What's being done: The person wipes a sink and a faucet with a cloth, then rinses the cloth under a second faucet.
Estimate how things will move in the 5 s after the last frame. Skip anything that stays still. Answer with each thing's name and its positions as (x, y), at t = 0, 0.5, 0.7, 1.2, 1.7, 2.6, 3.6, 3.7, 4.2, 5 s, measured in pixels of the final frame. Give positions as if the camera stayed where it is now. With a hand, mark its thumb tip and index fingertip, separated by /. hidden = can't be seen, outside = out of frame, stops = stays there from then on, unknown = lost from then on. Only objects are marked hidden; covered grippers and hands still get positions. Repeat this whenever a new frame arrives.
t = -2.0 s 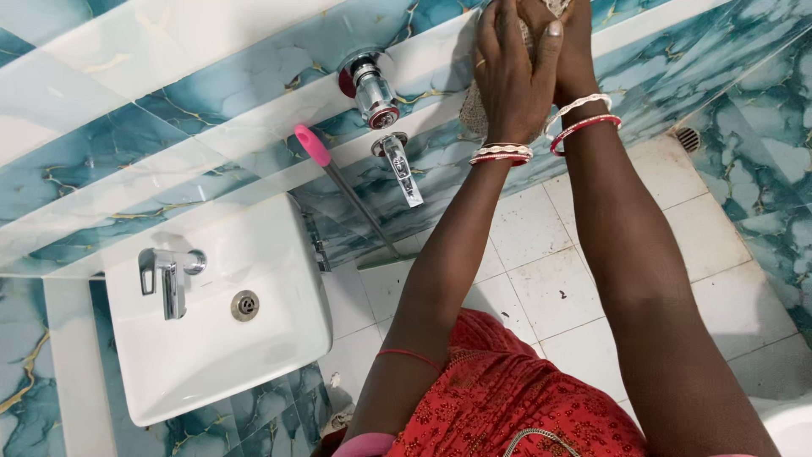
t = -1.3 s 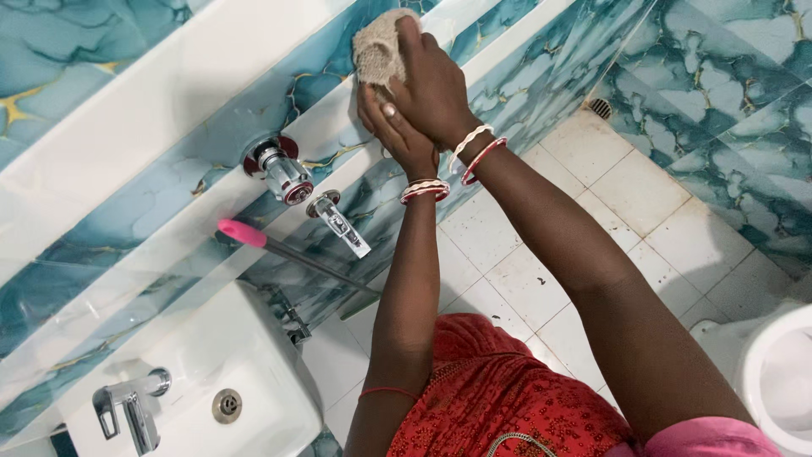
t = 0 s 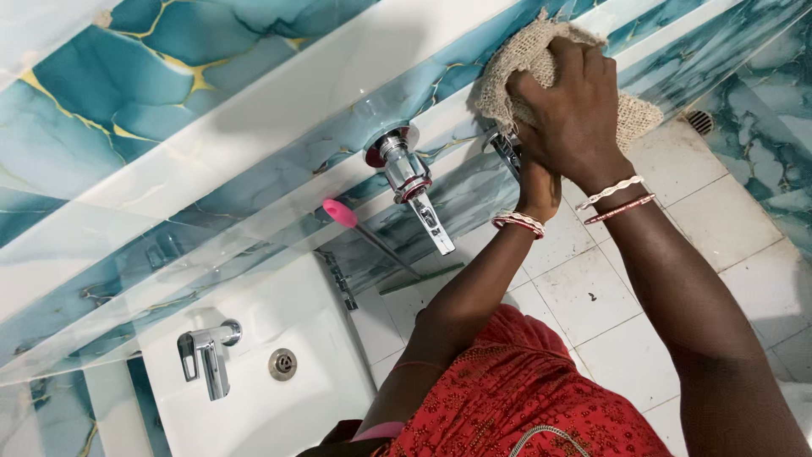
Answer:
beige woven cloth: (552, 76) (551, 77) (549, 72) (533, 80) (546, 75) (524, 80) (532, 86) (528, 89) (536, 84) (547, 70)
left hand: (538, 135)/(541, 116) (575, 97)/(512, 66) (548, 100)/(503, 82) (517, 130)/(531, 109) (568, 74)/(519, 67) (511, 111)/(490, 101) (525, 113)/(513, 103) (497, 122)/(488, 120) (574, 66)/(549, 40) (500, 115)/(528, 86)
right hand: (527, 120)/(516, 84) (591, 57)/(554, 48) (559, 71)/(599, 20) (517, 132)/(511, 106) (582, 54)/(547, 74) (527, 99)/(541, 61) (517, 134)/(510, 104) (514, 131)/(510, 97) (523, 85)/(542, 48) (516, 133)/(506, 102)

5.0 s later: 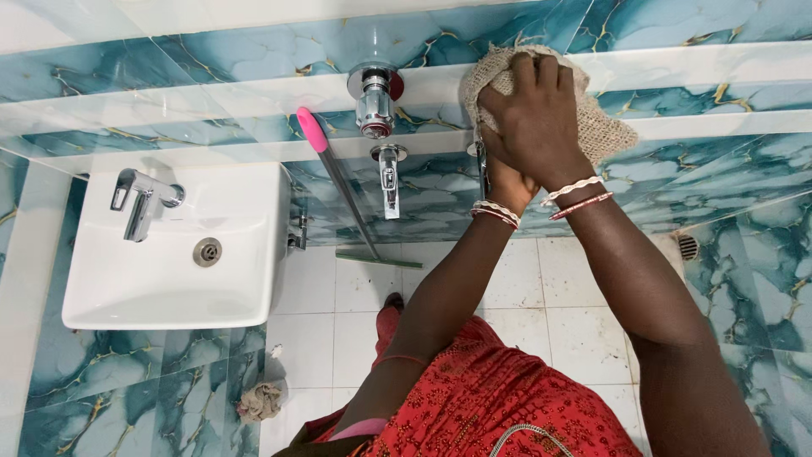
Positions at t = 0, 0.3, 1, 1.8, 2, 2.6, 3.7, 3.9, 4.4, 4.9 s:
beige woven cloth: (539, 95) (520, 84) (527, 90) (538, 179) (529, 255) (495, 160) (495, 157) stops
left hand: (491, 122)/(526, 109) (485, 91)/(482, 79) (496, 116)/(526, 108) (533, 187)/(500, 136) (515, 263)/(507, 219) (483, 153)/(459, 136) (459, 156)/(470, 149) (470, 152)/(485, 151) (491, 145)/(469, 148) (469, 149)/(486, 151)
right hand: (485, 131)/(486, 97) (507, 99)/(536, 67) (492, 127)/(502, 84) (559, 171)/(595, 129) (559, 248)/(577, 215) (495, 181)/(517, 148) (484, 154)/(511, 134) (475, 163)/(502, 140) (508, 148)/(494, 146) (472, 167)/(500, 133)

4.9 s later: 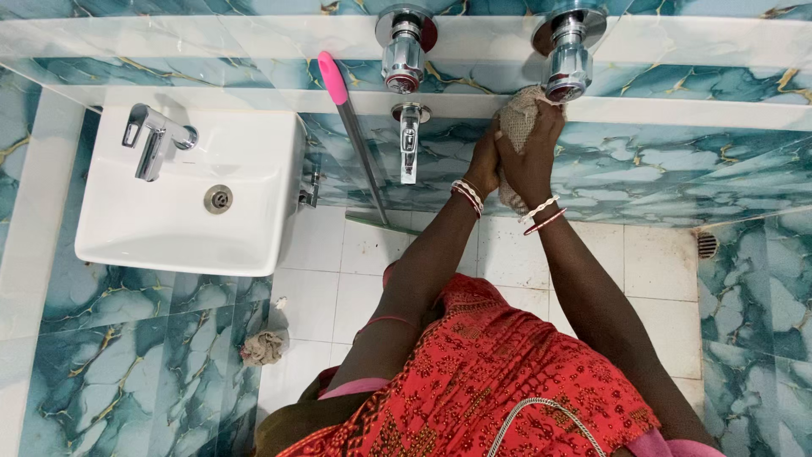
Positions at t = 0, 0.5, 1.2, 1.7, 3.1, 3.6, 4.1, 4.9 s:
beige woven cloth: (520, 124) (512, 125) (525, 122) (525, 124) (503, 222) (422, 147) (426, 127) (431, 142)
left hand: (497, 117)/(515, 121) (544, 120)/(504, 109) (498, 111)/(517, 121) (525, 110)/(495, 112) (497, 192)/(491, 183) (406, 112)/(375, 90) (426, 106)/(410, 98) (432, 137)/(431, 126)
right hand: (499, 137)/(534, 101) (547, 125)/(518, 119) (508, 127)/(544, 100) (540, 130)/(526, 117) (514, 212)/(508, 210) (431, 162)/(444, 128) (420, 122)/(425, 110) (417, 156)/(423, 132)

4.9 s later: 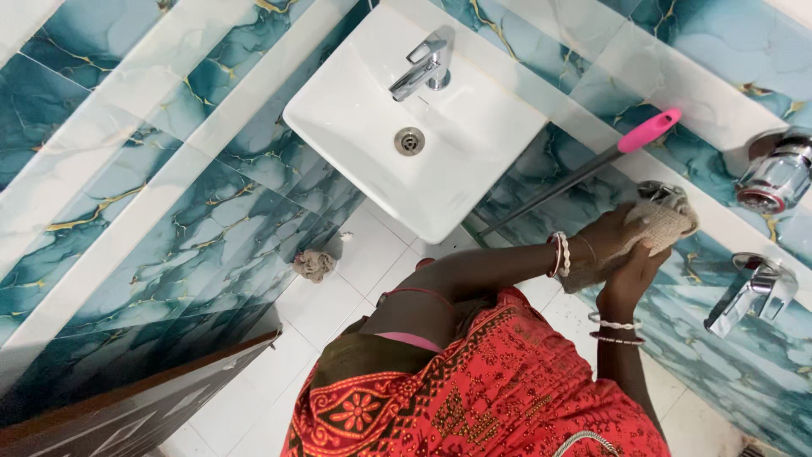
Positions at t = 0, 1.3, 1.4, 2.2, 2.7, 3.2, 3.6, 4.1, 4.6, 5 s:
beige woven cloth: (647, 231) (503, 336) (481, 346) (310, 426) outside outside outside outside outside outside
left hand: (643, 224)/(638, 208) (508, 338)/(504, 312) (482, 353)/(478, 331) (317, 448)/(297, 440) outside outside outside outside outside outside
right hand: (646, 243)/(661, 224) (518, 348)/(519, 295) (492, 361)/(479, 317) (314, 437)/(285, 405) outside outside outside outside outside outside

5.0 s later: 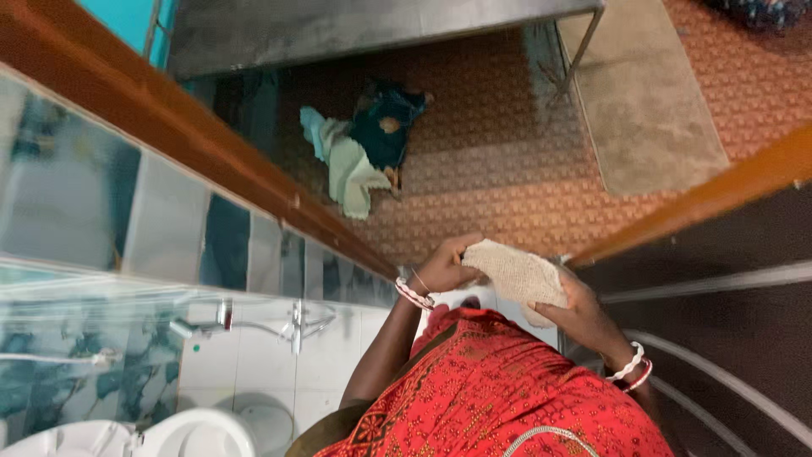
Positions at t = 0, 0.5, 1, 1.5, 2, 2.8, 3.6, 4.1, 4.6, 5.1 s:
beige woven cloth: (515, 275) (507, 222) (526, 163) (576, 75) (637, 64) (727, 3) outside outside outside outside
left hand: (485, 272)/(491, 255) (475, 220)/(481, 199) (494, 161)/(501, 134) (553, 67)/(559, 42) (603, 42)/(623, 13) outside outside outside outside outside
right hand: (534, 304)/(536, 268) (520, 255)/(519, 219) (540, 192)/(542, 159) (583, 107)/(579, 94) (645, 105)/(654, 82) (737, 21)/(755, 7) (770, 18)/(790, 7) outside outside outside

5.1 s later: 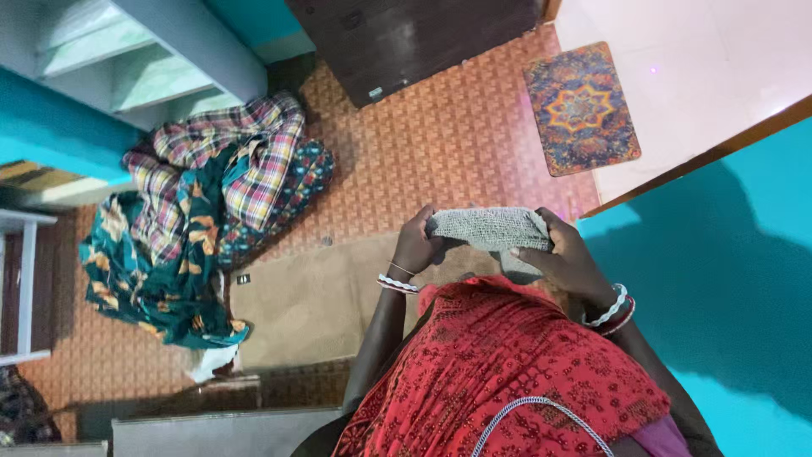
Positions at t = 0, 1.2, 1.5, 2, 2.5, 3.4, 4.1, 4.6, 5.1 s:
beige woven cloth: (490, 231) (616, 47) (660, 15) outside outside outside outside outside outside
left hand: (446, 235)/(440, 215) (575, 52)/(572, 42) (606, 22)/(622, 2) outside outside outside outside outside outside
right hand: (516, 252)/(517, 225) (636, 60)/(646, 40) (683, 16)/(697, 3) outside outside outside outside outside outside

